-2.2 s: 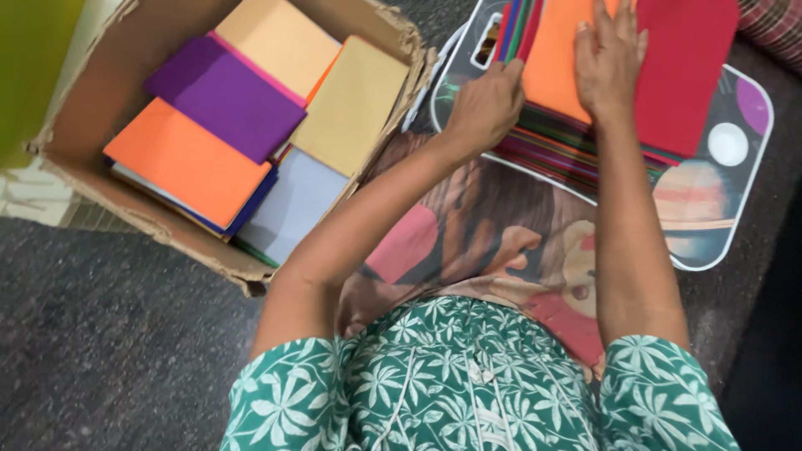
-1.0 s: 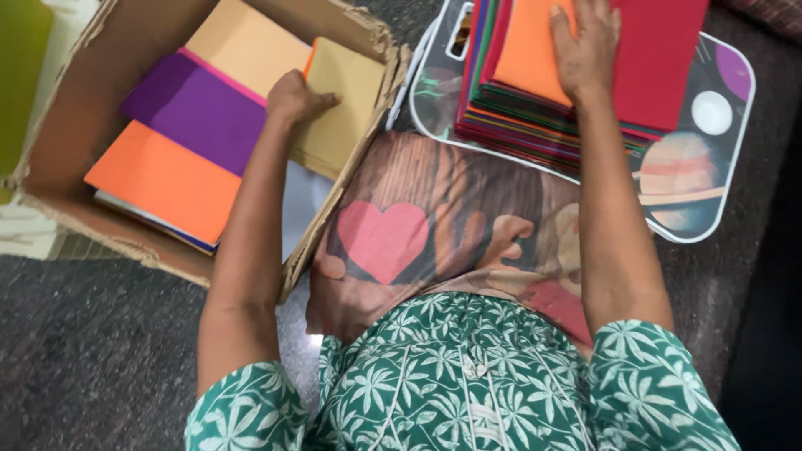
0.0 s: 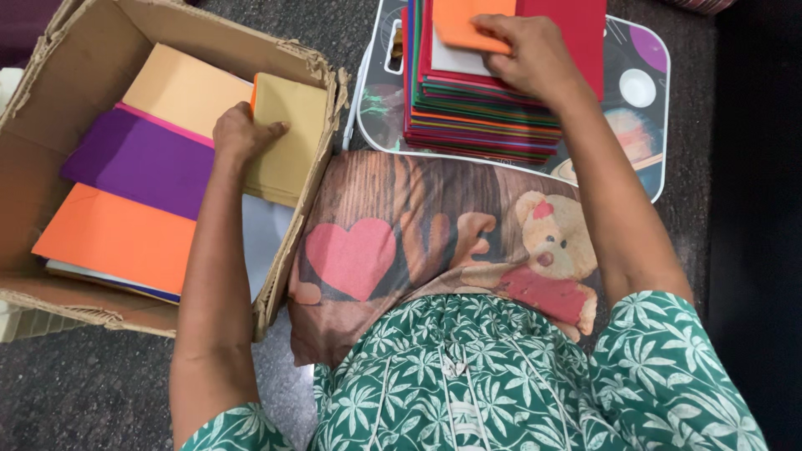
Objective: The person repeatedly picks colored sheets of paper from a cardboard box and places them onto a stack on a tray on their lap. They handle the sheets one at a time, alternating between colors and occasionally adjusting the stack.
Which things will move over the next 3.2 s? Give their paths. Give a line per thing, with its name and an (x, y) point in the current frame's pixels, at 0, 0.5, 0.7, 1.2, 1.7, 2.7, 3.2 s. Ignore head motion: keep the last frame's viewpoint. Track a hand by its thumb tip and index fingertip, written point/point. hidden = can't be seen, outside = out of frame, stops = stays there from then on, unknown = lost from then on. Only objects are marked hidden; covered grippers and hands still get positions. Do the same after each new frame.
light orange folded sheet: (466, 23) (526, 21) (553, 20) (555, 32) (546, 37) stops
khaki folded sheet: (286, 138) (274, 114) (275, 91) (335, 48) (424, 160) (416, 167) (411, 162)
bright orange folded sheet: (254, 95) (242, 60) (237, 40) (307, 38) (420, 151) (409, 152) (385, 147)
salmon folded sheet: hidden hidden hidden (318, 2) (424, 127) (409, 107) hidden
white folded sheet: hidden (230, 62) (215, 51) (255, 33) (340, 100) (331, 83) (356, 106)
left hand: (284, 127)/(258, 119) (264, 107)/(238, 94) (258, 95)/(229, 82) (289, 90)/(277, 47) (381, 155)/(392, 119) (362, 161)/(363, 100) (370, 156)/(362, 111)
right hand: (492, 52)/(480, 19) (608, 13)/(610, 16) (574, 65)/(551, 28) (549, 95)/(546, 50) (440, 140)/(424, 103) (463, 93)/(436, 82) unknown

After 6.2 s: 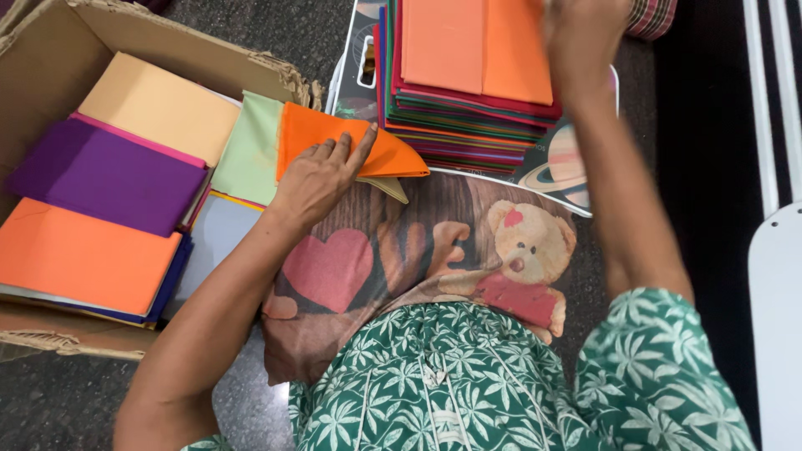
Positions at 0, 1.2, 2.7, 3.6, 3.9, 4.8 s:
khaki folded sheet: (388, 188) (390, 186) (407, 178) (394, 160) (442, 119) (523, 40)
bright orange folded sheet: (351, 142) (351, 140) hidden (447, 50) stops
white folded sheet: hidden (523, 42) (482, 71) stops
left hand: (342, 165)/(367, 123) (341, 167)/(360, 129) (369, 178)/(375, 166) (368, 169)/(364, 162) (377, 168)/(368, 129) (355, 162)/(362, 129)
right hand: (561, 6)/(566, 3) (505, 90)/(498, 68) (528, 2)/(527, 21) (422, 137)/(416, 109) (518, 124)/(483, 97) (521, 88)/(504, 55)

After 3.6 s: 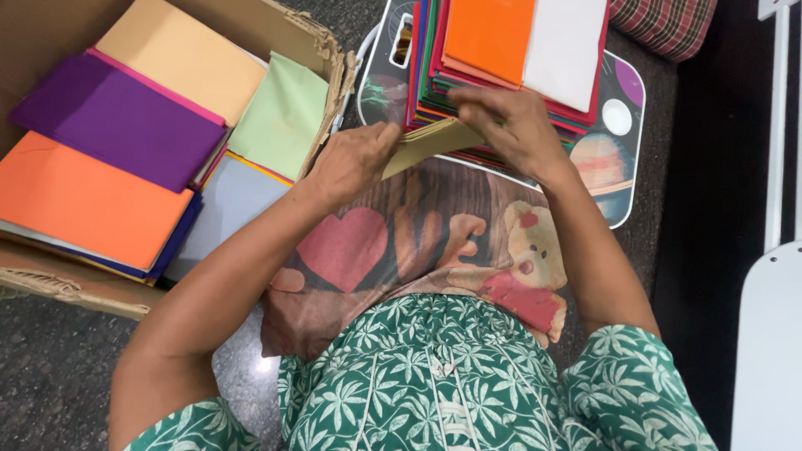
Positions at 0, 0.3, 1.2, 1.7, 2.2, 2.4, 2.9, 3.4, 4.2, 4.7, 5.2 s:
khaki folded sheet: (429, 142) (490, 104) (574, 36) (561, 33) (554, 76) stops
purple folded sheet: (119, 121) (119, 121) (119, 121) (119, 121) (119, 121) (119, 121) (97, 127) (440, 113) (479, 113) (440, 114) (433, 112)
pink folded sheet: (157, 86) (157, 86) (157, 86) (157, 86) (157, 86) (157, 86) (138, 85) (501, 91) (532, 55) (570, 54) (555, 63)
left hand: (389, 149)/(387, 141) (402, 149)/(401, 107) (378, 140)/(390, 107) (372, 139)/(386, 111) (240, 78)/(239, 73) (229, 120)/(208, 104) (193, 107)/(171, 94) (428, 191)/(446, 145) (401, 143)/(412, 146) (389, 136)/(396, 119) (390, 142)/(390, 108)
right hand: (454, 122)/(450, 93) (551, 122)/(521, 90) (553, 87)/(541, 51) (539, 96)/(525, 57) (545, 112)/(549, 92) (539, 112)/(542, 90) (541, 122)/(544, 98) (452, 121)/(424, 118) (478, 111)/(456, 122) (610, 26)/(601, 24) (577, 35)/(579, 27)

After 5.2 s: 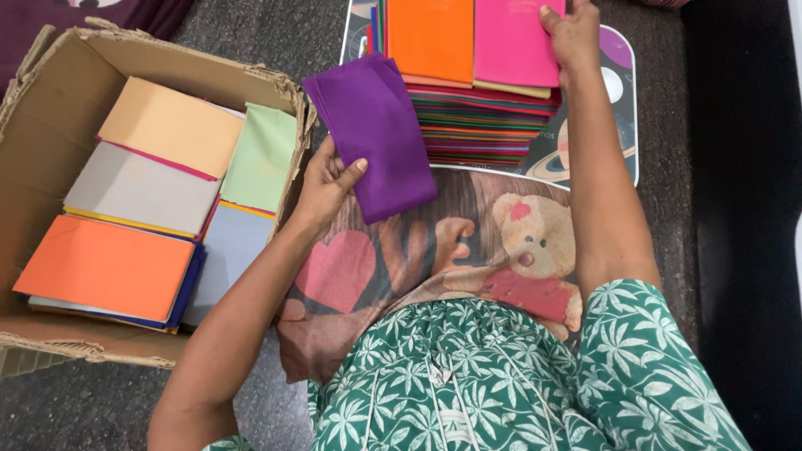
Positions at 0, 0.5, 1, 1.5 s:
khaki folded sheet: (511, 90) (511, 90) (496, 70) (487, 82)
pink folded sheet: (516, 43) (500, 46) (509, 43) (509, 50)
right hand: (540, 6)/outside (510, 30)/(536, 11) (520, 67)/(501, 46) (491, 84)/(495, 52)

